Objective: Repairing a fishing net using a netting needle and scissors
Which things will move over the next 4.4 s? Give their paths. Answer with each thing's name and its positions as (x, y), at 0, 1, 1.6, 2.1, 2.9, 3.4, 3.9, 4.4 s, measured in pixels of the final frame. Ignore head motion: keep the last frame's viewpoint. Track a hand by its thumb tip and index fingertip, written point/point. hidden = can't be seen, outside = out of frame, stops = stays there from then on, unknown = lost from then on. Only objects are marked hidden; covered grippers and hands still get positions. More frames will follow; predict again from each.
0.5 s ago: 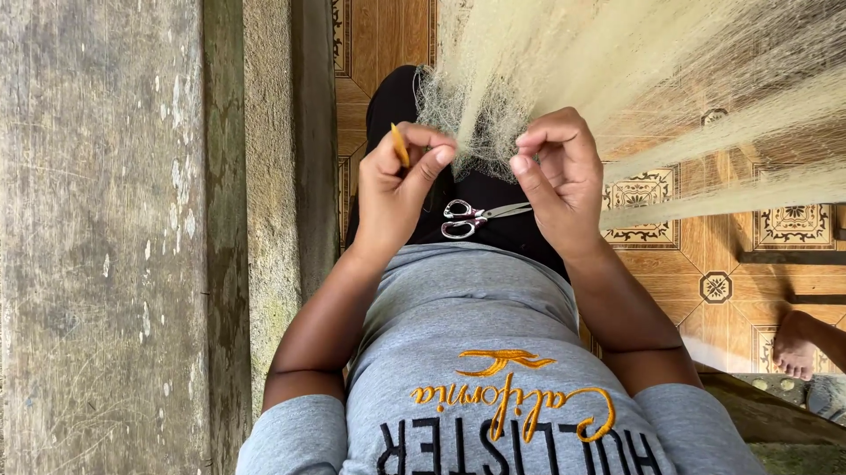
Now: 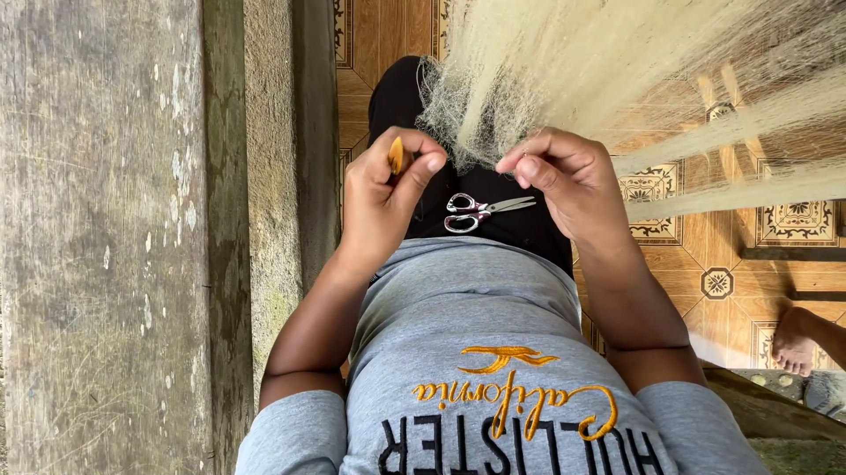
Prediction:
orange netting needle: (395, 157) (452, 221) (422, 222) (402, 213) (435, 193) (420, 182) (409, 163) (414, 158)
left hand: (443, 153)/(441, 151) (471, 180)/(487, 180) (458, 191)/(471, 185) (450, 185)/(454, 182) (496, 209)/(467, 162) (467, 171)/(469, 162) (458, 157)/(457, 150) (449, 155)/(449, 138)
right hand: (518, 162)/(504, 154) (497, 163)/(479, 165) (511, 154)/(493, 159) (503, 167)/(495, 166) (493, 173)/(498, 162) (494, 168)/(492, 159) (505, 182)/(503, 166) (494, 181)/(496, 168)

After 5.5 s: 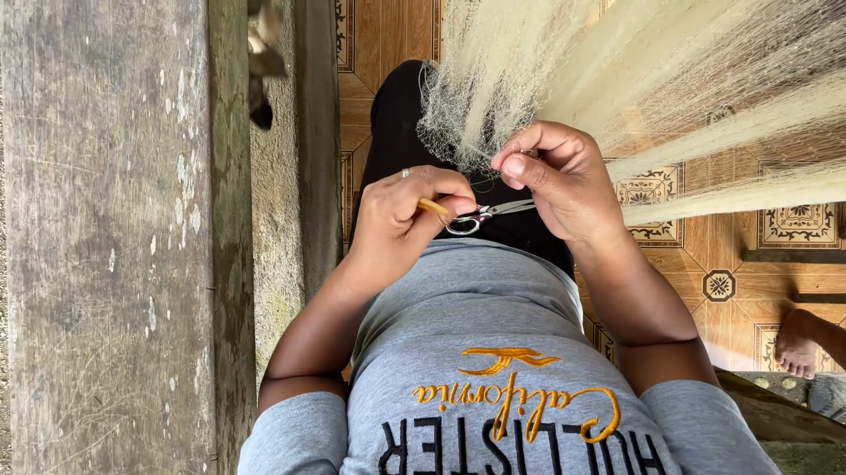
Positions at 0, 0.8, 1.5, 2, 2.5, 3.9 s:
orange netting needle: (431, 207) (482, 174) (491, 197) stops
pale fishing net: (560, 69) (561, 49) (582, 49) (593, 44) (606, 43) (557, 64)
left hand: (476, 195)/(476, 191) (490, 184)/(501, 173) (478, 193)/(458, 197) (400, 132)/(395, 157) (553, 184)/(541, 154) (494, 160)/(491, 142)
right hand: (505, 163)/(508, 159) (522, 151)/(541, 91) (645, 121)/(644, 118) (628, 108)/(627, 104) (618, 131)/(583, 124) (585, 132)/(582, 129)

